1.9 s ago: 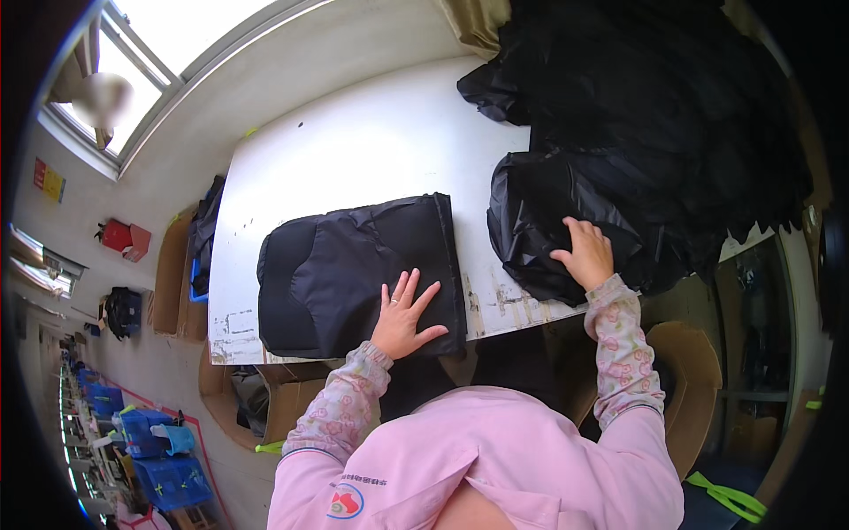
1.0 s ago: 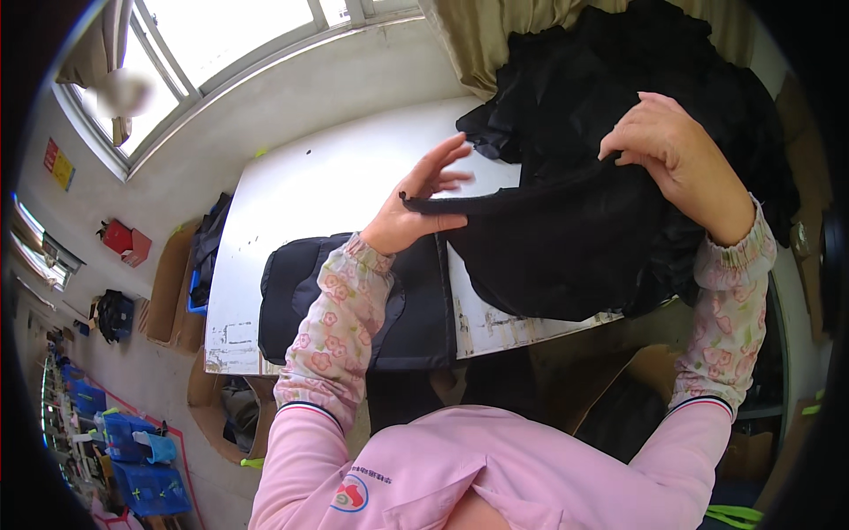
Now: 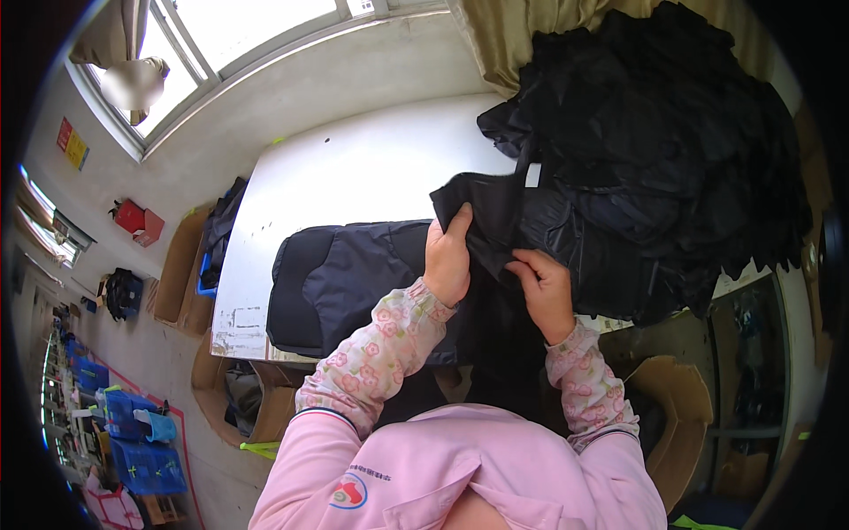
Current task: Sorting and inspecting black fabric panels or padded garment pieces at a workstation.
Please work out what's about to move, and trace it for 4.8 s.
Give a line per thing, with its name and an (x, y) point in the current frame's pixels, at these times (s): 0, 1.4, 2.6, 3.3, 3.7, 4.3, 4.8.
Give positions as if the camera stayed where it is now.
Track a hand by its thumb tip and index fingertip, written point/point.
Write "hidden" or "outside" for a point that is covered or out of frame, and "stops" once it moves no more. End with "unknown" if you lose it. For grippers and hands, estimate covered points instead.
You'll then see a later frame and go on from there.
black fabric panel with mesh padding: (494, 258) (518, 293) (485, 287) (393, 241) (353, 210) (380, 177) (420, 192)
left hand: (467, 206)/(480, 194) (434, 193)/(450, 192) (366, 235)/(390, 230) (500, 292)/(512, 300) (436, 285)/(447, 294) (384, 253)/(349, 216) (452, 306)/(456, 323)
right hand: (515, 267)/(518, 256) (572, 267)/(572, 246) (609, 227)/(608, 233) (299, 28)/(330, 33) outside/(304, 3) (390, 13)/(400, 18) outside

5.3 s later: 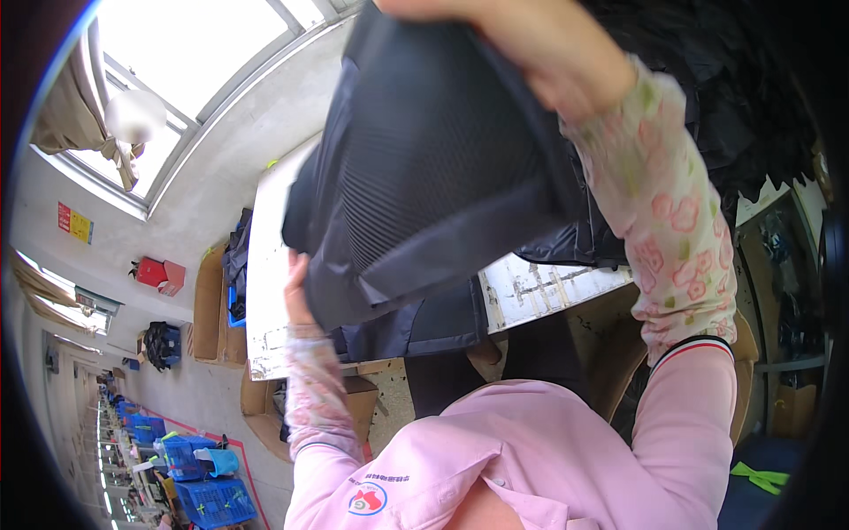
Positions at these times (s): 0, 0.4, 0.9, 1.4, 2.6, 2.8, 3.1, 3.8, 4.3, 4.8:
black fabric panel with mesh padding: (418, 185) (387, 282) (385, 275) hidden (387, 273) stops
black fabric panel with mesh padding: hidden (597, 210) (597, 210) (597, 210) (572, 241) (558, 229) (549, 224) (527, 236) (525, 256) (579, 313)
left hand: (321, 261)/(319, 252) (320, 296)/(299, 277) (475, 327)/(466, 283) unknown
right hand: (401, 12)/(395, 7) (459, 272)/(473, 249) (453, 211)/(466, 223) (456, 176)/(462, 182) (620, 252)/(629, 243) (587, 220)/(584, 218) (548, 237)/(566, 193) (552, 254)/(559, 247) (532, 289)/(532, 279) (610, 166)/(616, 158)

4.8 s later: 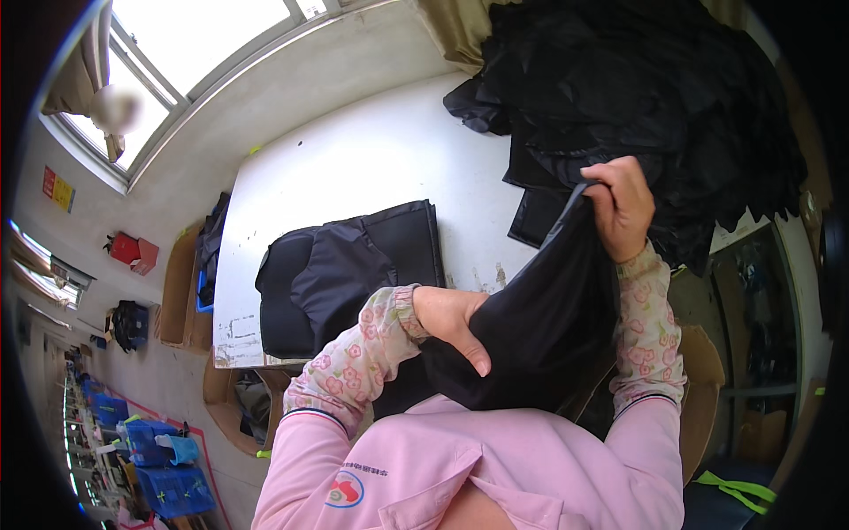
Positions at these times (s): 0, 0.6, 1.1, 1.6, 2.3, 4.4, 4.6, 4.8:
black fabric panel with mesh padding: (537, 325) (505, 280) (518, 291) (556, 233) (501, 175) (372, 206) (305, 174) (339, 238)
left hand: (480, 374)/(522, 340) (455, 192)/(487, 201) (472, 216)/(484, 214) (448, 256)/(460, 239) (488, 262)/(508, 243) (488, 275)/(509, 274) (352, 243)/(379, 243) (237, 264)/(235, 245)
right hand: (578, 183)/(585, 175) (513, 240)/(520, 205) (533, 237)/(531, 217) (589, 143)/(580, 136) (575, 102)/(559, 101) (282, 26)/(315, 7) outside (432, 215)/(431, 174)

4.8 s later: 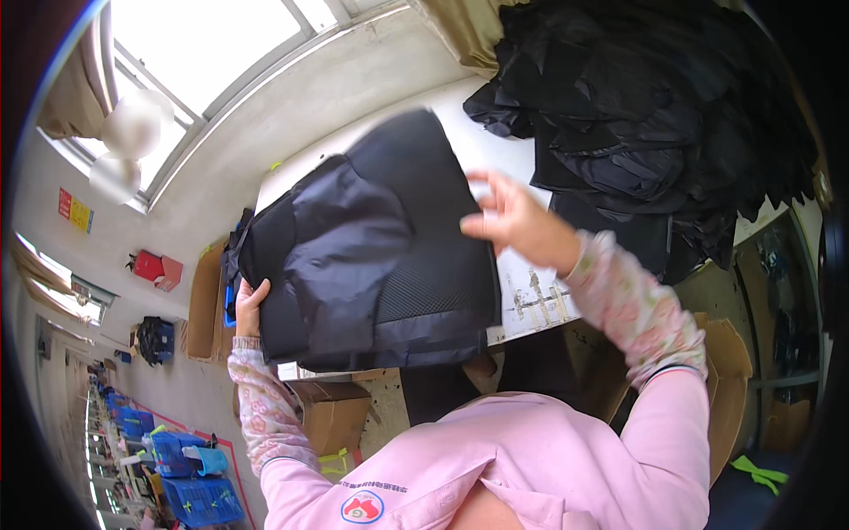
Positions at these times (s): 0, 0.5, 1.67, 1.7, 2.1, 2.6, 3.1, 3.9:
black fabric panel with mesh padding: (371, 252) (381, 293) stops
black fabric panel with mesh padding: hidden hidden hidden hidden hidden (584, 155) (506, 289) (497, 225)
bunch of black fabric pieces: hidden (601, 199) (623, 198) (624, 207) (612, 238) (632, 225) stops
left hand: (269, 281)/(265, 262) (467, 347)/(458, 298) (467, 354)/(460, 311) (467, 354)/(459, 312) (467, 350)/(458, 307) (473, 326)/(472, 299) (477, 208)/(507, 217) (508, 351)/(488, 175)
right hand: (468, 227)/(463, 185) (465, 297)/(475, 280) (608, 211)/(604, 204) (609, 223)/(604, 215) (608, 269)/(599, 242) (602, 162)/(605, 152) (568, 331)/(562, 313) (520, 263)/(504, 220)

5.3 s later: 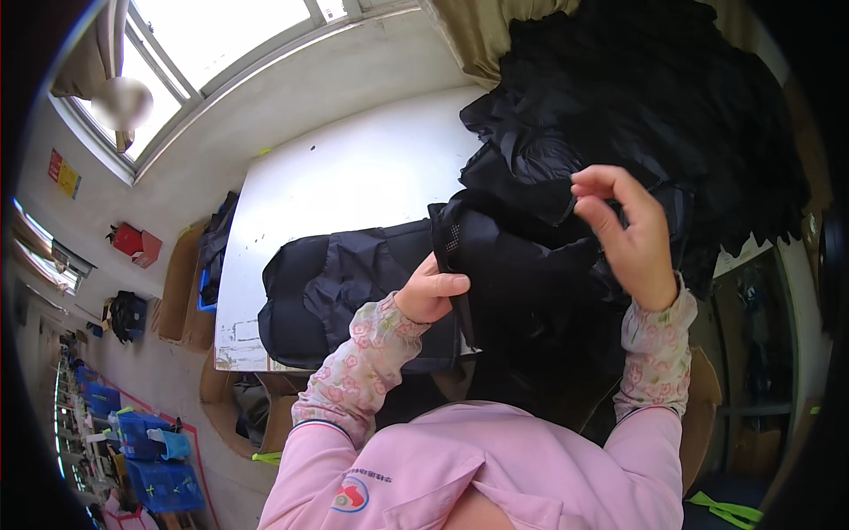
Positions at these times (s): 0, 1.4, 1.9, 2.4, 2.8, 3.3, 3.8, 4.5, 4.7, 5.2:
black fabric panel with mesh padding: (524, 291) (512, 183) (484, 218) (512, 191) (522, 204) (483, 159) (464, 152) (491, 171) (550, 201) (360, 180)
left hand: (459, 289)/(490, 247) (467, 349)/(491, 307) (451, 244)/(494, 234) (340, 241)/(341, 231) (511, 136)/(523, 79) (460, 106)/(436, 71) (448, 120)/(417, 84) (381, 41)/(375, 39) (358, 145)/(366, 155) (347, 261)/(381, 254)
right hand: (577, 204)/(585, 182) (615, 63)/(592, 55) (546, 168)/(554, 151) (624, 164)/(624, 156) (540, 155)/(534, 119) (645, 144)/(647, 131) (591, 127)/(591, 73) (512, 136)/(497, 101) (485, 88)/(475, 73) (359, 5)/outside

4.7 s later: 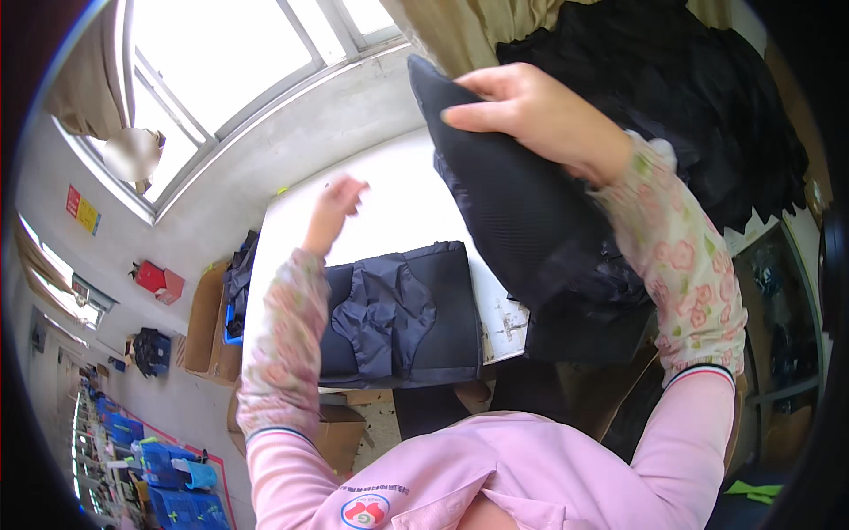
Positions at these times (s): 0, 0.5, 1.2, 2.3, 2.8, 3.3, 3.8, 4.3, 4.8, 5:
black fabric panel with mesh padding: (524, 212) (358, 215) (383, 317) (361, 311) stops
black fabric panel with mesh padding: hidden hidden (538, 196) (490, 235) (481, 276) (508, 321) (503, 301) (515, 315) (563, 209) (577, 180)
left hand: (358, 184)/(367, 192) (360, 289)/(390, 281) (294, 321)/(278, 318) (470, 289)/(476, 215) (457, 247)/(470, 241) (469, 307)/(485, 271) (451, 243)/(469, 237) (460, 287)/(464, 269) (429, 284)/(466, 271) (500, 299)/(523, 284)
right hand: (449, 124)/(444, 110) (333, 76)/(345, 35) (558, 229)/(577, 219) (520, 242)/(510, 223) (551, 247)/(547, 237) (537, 223)/(536, 216) (524, 261)/(527, 246) (550, 281)/(555, 262) (626, 78)/(601, 79) (629, 105)/(618, 57)

